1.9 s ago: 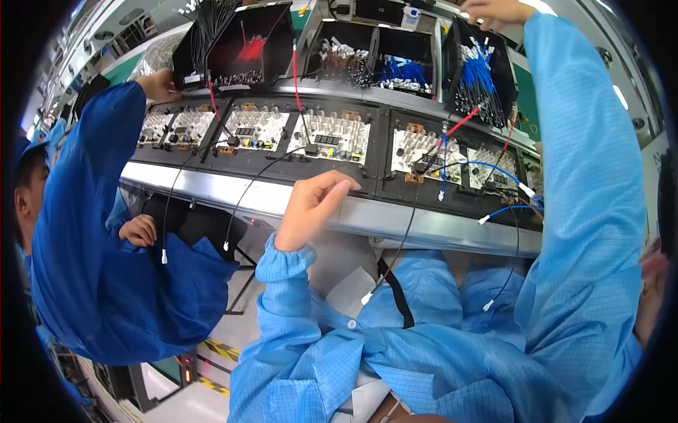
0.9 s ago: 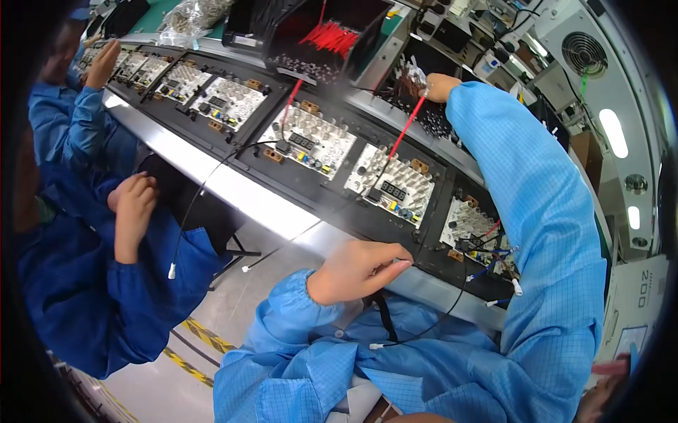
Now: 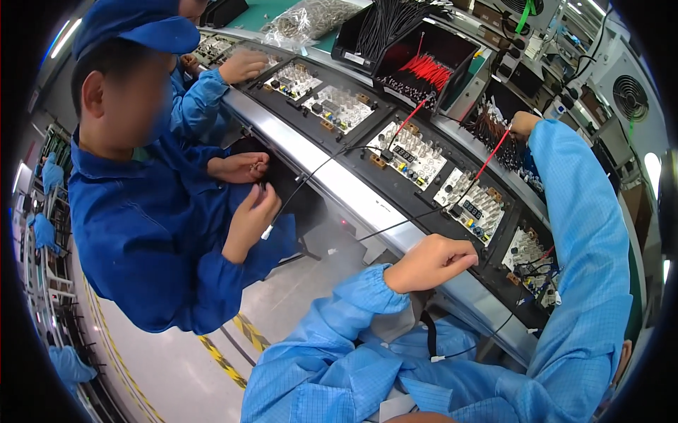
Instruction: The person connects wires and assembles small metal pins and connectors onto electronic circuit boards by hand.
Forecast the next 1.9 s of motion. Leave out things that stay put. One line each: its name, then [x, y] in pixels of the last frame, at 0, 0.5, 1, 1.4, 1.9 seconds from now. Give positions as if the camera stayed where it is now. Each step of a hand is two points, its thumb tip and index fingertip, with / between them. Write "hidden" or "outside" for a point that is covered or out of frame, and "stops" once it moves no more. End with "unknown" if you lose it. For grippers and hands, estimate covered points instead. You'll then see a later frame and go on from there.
brown wire with white connector: hidden [532, 94] [532, 116] [527, 165] [413, 396]
brown wire with white connector: hidden [535, 106] [532, 135] [517, 195] [405, 381]
left hand: [472, 258]/[471, 260] [468, 254]/[467, 255] [440, 276]/[441, 280] [397, 354]/[416, 334] [351, 386]/[281, 296]
right hand: [508, 128]/[514, 134] [565, 94]/[565, 107] [604, 68]/[602, 77] [596, 157]/[555, 144] [469, 320]/[452, 312]

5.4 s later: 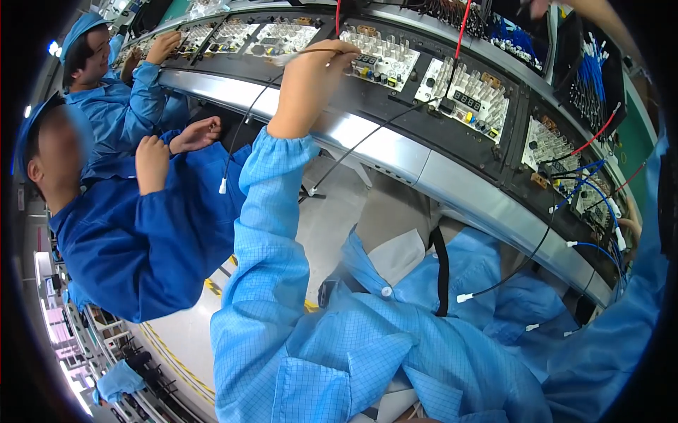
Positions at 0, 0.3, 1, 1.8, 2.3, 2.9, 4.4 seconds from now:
brown wire with white connector: [312, 51] [332, 36] hidden hidden hidden [333, 20] [333, 20]
brown wire with white connector: hidden [508, 64] [504, 74] [502, 66] [473, 90] [493, 138] [493, 138]
left hand: [373, 48]/[377, 43] [365, 53]/[368, 44] [353, 50]/[354, 35] [351, 57]/[351, 61] [362, 84]/[357, 97] [363, 92]/[361, 98] [368, 104]/[368, 103]

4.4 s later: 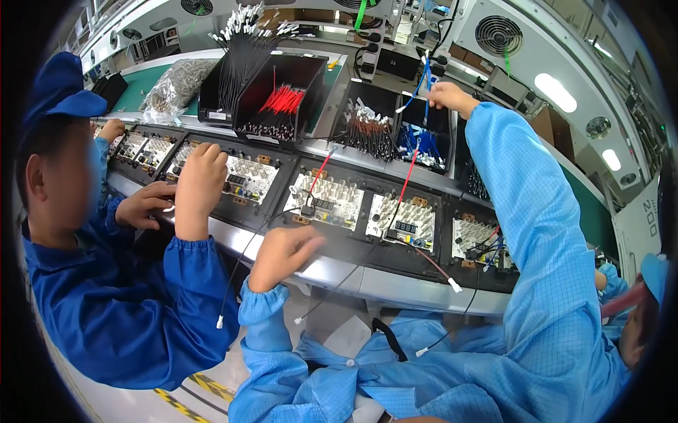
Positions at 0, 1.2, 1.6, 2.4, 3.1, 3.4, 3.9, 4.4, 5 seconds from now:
V-shaped double blue wire: [415, 93] [483, 340] [447, 334] [331, 300] [313, 201] [311, 204] [303, 207] [302, 205] [297, 206]
V-shaped double blue wire: [427, 97] [452, 338] [428, 328] [527, 289] [535, 308] [533, 306] [532, 303] [529, 296] [530, 285]
left hand: [319, 242]/[317, 240] [301, 346]/[281, 346] [378, 351]/[417, 358] [279, 263]/[295, 245] [308, 203]/[309, 194] [304, 204]/[309, 197] [305, 201]/[305, 197] [296, 201]/[302, 194] [296, 205]/[299, 195]
right hand: [424, 92]/[431, 97] [461, 356]/[466, 343] [439, 352]/[438, 339] [483, 298]/[478, 292] [486, 313]/[483, 303] [484, 313]/[480, 302] [479, 311]/[476, 302] [480, 305]/[475, 296] [485, 279]/[486, 276]

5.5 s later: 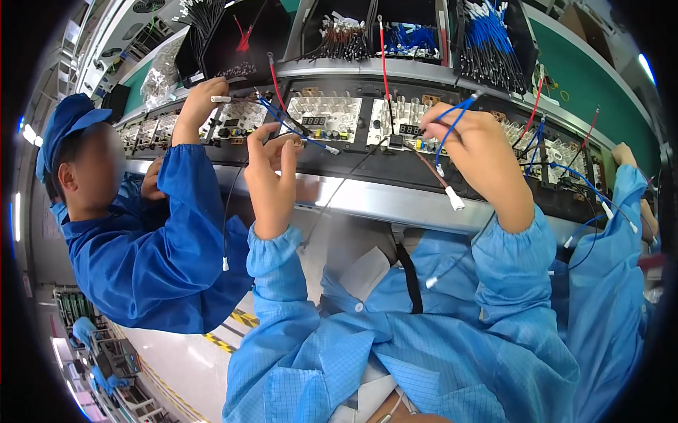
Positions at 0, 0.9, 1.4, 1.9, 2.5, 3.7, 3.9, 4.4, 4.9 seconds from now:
V-shaped double blue wire: [450, 125] [440, 126] [419, 117] [417, 131] stops
blue wire with white connector: hidden hidden hidden hidden hidden outside [265, 152] [218, 217] [274, 154]
blue wire with white connector: hidden hidden hidden hidden hidden outside [307, 214] [539, 199] [568, 228]
left hand: [293, 143]/[276, 126] [301, 145]/[284, 139] [308, 145]/[293, 142] [302, 148]/[291, 172] [296, 158]/[289, 177] [291, 171]/[296, 180] [316, 240]/[318, 224] [311, 219]/[312, 213] [307, 132]/[306, 128]
right hand: [438, 127]/[432, 122] [434, 132]/[431, 134] [427, 126]/[419, 120] unknown

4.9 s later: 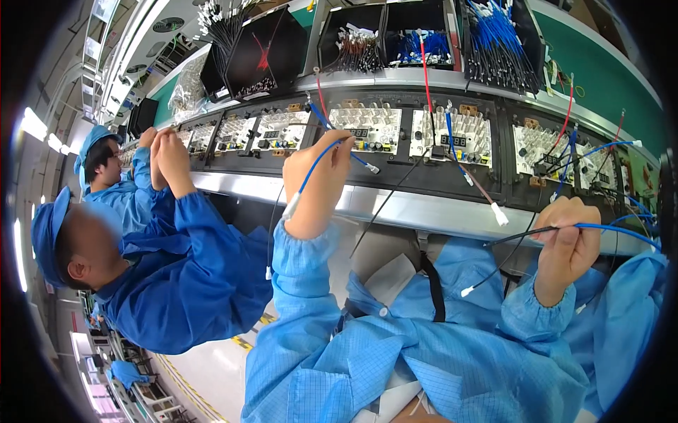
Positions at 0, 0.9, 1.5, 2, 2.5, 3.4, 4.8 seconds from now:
blue wire with white connector: [316, 164] [336, 150] [339, 144] [333, 138] [344, 177] [356, 177] [356, 177]
blue wire with white connector: [588, 225] [562, 216] [562, 208] [510, 143] [503, 129] [487, 121] [509, 168]
left hand: [347, 143]/[345, 140] [354, 142]/[351, 145] [347, 140]/[349, 138] [356, 138]/[356, 142] [355, 156]/[354, 145] [327, 179]/[331, 171] [263, 276]/[275, 273]
right hand: [568, 232]/[556, 219] [548, 225]/[538, 215] [557, 215]/[547, 206] [492, 142]/[487, 140] [480, 137]/[475, 139] [471, 133]/[466, 134] [565, 199]/[581, 174]

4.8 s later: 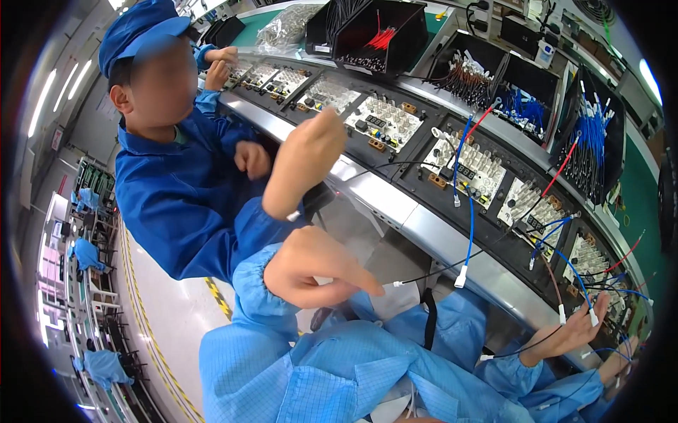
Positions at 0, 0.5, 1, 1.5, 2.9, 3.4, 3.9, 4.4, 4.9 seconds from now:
bunch of metal springs: hidden hidden hidden hidden hidden hidden outside [361, 243] [412, 391]
left hand: [344, 286]/[363, 290] [332, 72]/[343, 69] [288, 43]/[280, 34] [269, 41]/[268, 42] [280, 34]/[273, 28] [260, 10]/[261, 13] outside [423, 320]/[457, 237] [399, 395]/[434, 391]
right hand: [590, 313]/[607, 300] [581, 330]/[608, 310] [556, 316]/[575, 306] [398, 134]/[407, 135] [494, 193]/[507, 186] [550, 327]/[565, 323] [552, 334]/[569, 330] [516, 406]/[530, 410] [403, 388]/[429, 384]

